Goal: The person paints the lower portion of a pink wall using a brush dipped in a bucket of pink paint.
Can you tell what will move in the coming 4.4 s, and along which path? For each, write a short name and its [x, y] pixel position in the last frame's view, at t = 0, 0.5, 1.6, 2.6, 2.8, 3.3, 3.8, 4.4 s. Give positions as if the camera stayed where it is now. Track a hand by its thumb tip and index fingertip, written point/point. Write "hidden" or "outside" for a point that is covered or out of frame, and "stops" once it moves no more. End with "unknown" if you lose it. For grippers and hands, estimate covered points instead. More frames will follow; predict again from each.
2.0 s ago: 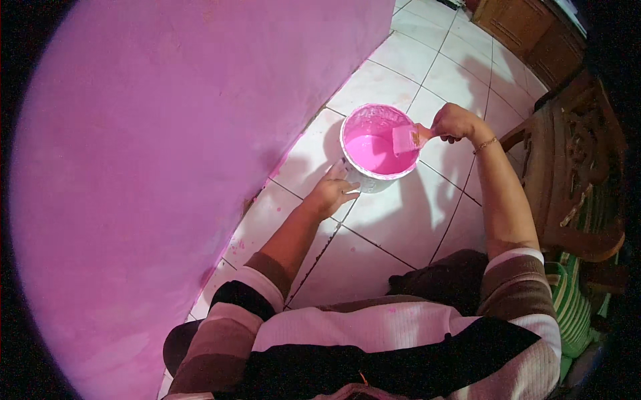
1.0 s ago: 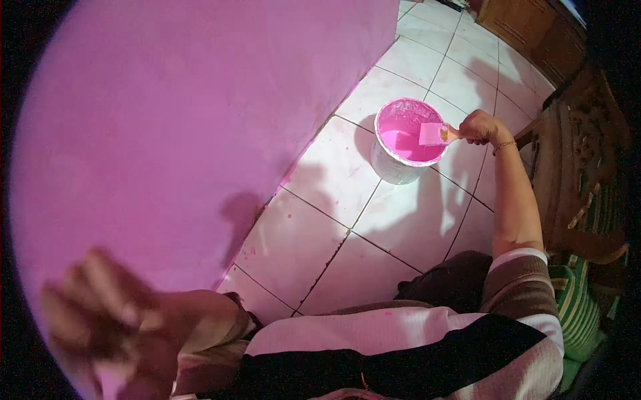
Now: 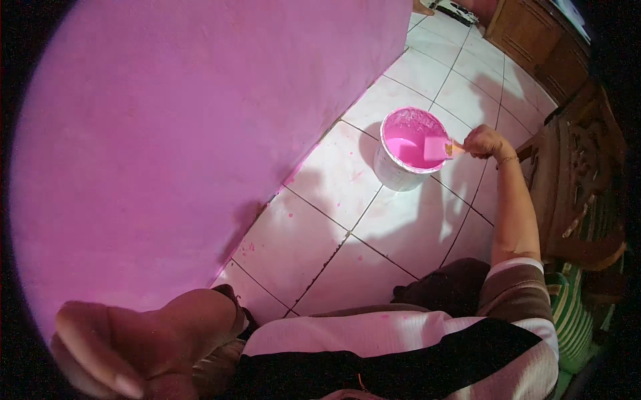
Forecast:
paintbrush with red-tipped wooden handle: [450, 149] [448, 146] [342, 106] [352, 110] [331, 129] [346, 124] [347, 111] [335, 116]
right hand: [471, 153]/[471, 151] [468, 153]/[467, 153] [332, 125]/[342, 118] [346, 119]/[353, 117] [329, 140]/[335, 139] [342, 137]/[352, 136] [345, 125]/[355, 116] [330, 117]/[338, 115]

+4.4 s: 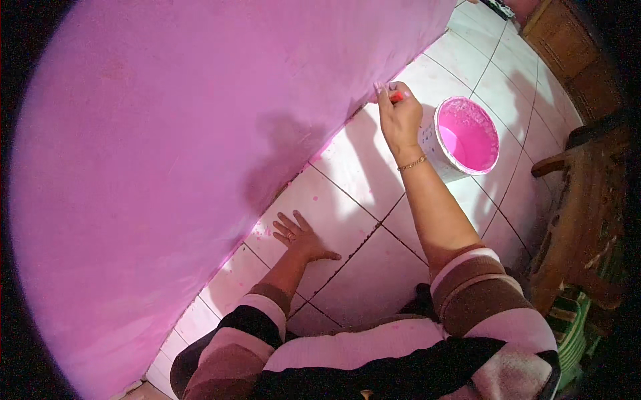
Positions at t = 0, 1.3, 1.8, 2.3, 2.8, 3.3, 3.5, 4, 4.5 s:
paintbrush with red-tipped wooden handle: [385, 94] [385, 103] [399, 79] [401, 81] [412, 64] [421, 57] [400, 84] [398, 84] [398, 89]
right hand: [380, 94]/[387, 93] [386, 94]/[383, 100] [396, 77]/[398, 78] [401, 85]/[401, 80] [416, 71]/[406, 71] [425, 63]/[413, 62] [403, 75]/[402, 79] [398, 78]/[399, 78] [398, 81]/[396, 88]

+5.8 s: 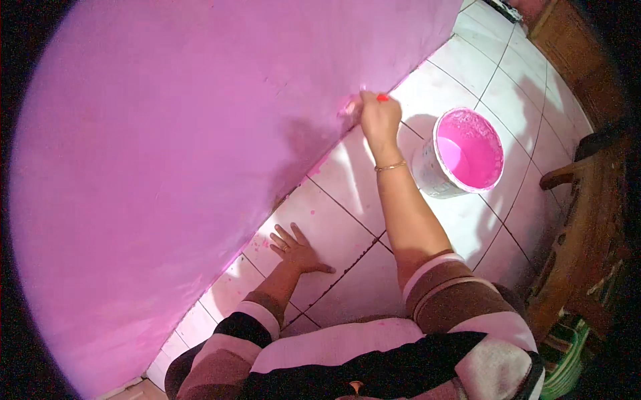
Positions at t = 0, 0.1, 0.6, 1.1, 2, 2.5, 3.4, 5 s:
paintbrush with red-tipped wooden handle: [361, 102] [366, 78] [352, 130] [352, 107] [321, 120] [299, 140] [236, 111] [277, 247]
left hand: [333, 269]/[290, 226] [334, 269]/[291, 226] [331, 281]/[297, 231] [333, 281]/[300, 231] [316, 267]/[306, 255] [240, 346]/[232, 324] [239, 318]/[237, 311] [261, 309]/[246, 285]
right hand: [368, 91]/[367, 107] [382, 66]/[373, 80] [358, 128]/[355, 125] [363, 109]/[367, 101] [320, 117]/[324, 118] [304, 128]/[303, 130] [255, 107]/[246, 108] [277, 251]/[277, 249]

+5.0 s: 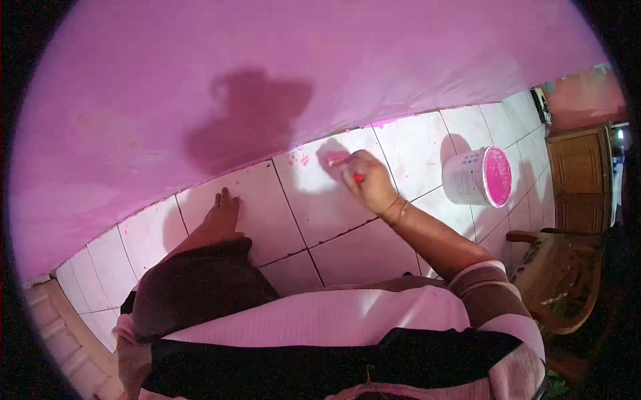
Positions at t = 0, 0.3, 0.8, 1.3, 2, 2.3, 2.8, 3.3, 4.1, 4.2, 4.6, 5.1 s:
paintbrush with red-tipped wooden handle: [346, 166] [351, 161] [411, 181] [437, 193] [413, 131] [362, 141] [399, 134] [307, 161] [314, 159] [336, 154] [386, 122] [369, 138]
right hand: [344, 170]/[341, 168] [368, 161]/[362, 158] [445, 171]/[434, 174] [455, 200]/[449, 202] [406, 138]/[406, 144] [356, 153]/[362, 159] [394, 138]/[390, 148] [315, 166]/[313, 172] [323, 164]/[322, 172] [341, 164]/[340, 170] [406, 125]/[401, 130] [382, 150]/[374, 143]

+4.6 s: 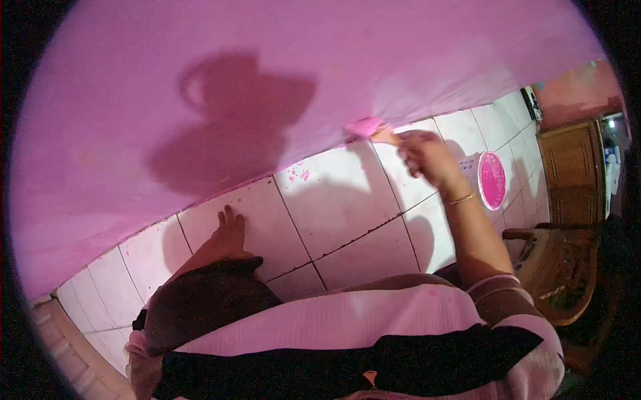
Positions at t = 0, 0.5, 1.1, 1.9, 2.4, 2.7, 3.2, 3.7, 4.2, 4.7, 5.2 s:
paintbrush with red-tipped wooden handle: [385, 135] [366, 149] [353, 152] [432, 127] [326, 172] [408, 144] [316, 180] [289, 177] [304, 169] [305, 170] [340, 164]
right hand: [404, 138]/[399, 143] [380, 161]/[371, 154] [369, 161]/[352, 153] [434, 135]/[436, 134] [341, 189]/[335, 177] [409, 150]/[408, 148] [325, 195]/[323, 189] [296, 193]/[291, 186] [315, 179]/[305, 169] [320, 179]/[314, 170] [362, 176]/[351, 166]

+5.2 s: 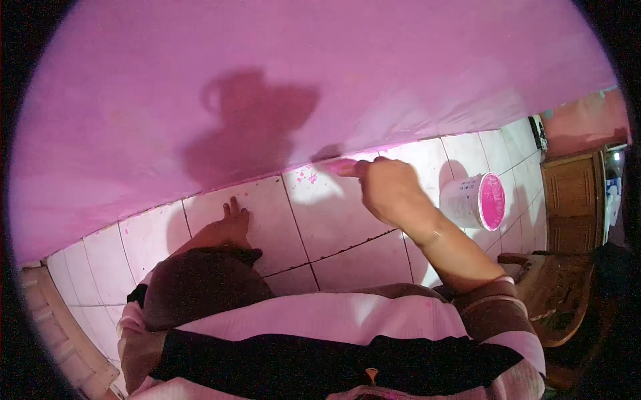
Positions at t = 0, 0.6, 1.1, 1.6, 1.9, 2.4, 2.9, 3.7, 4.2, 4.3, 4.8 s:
paintbrush with red-tipped wooden handle: [353, 170] [253, 194] [330, 165] [216, 194] [267, 184] [432, 151] [385, 161] [425, 155] [277, 198] [299, 190] [517, 204]
right hand: [371, 183]/[362, 173] [279, 210]/[256, 190] [343, 173]/[336, 164] [229, 207]/[213, 190] [283, 195]/[271, 181] [436, 158]/[439, 161] [384, 169]/[386, 172] [426, 159]/[420, 155] [297, 208]/[284, 194] [317, 204]/[301, 192] [525, 212]/[522, 206]

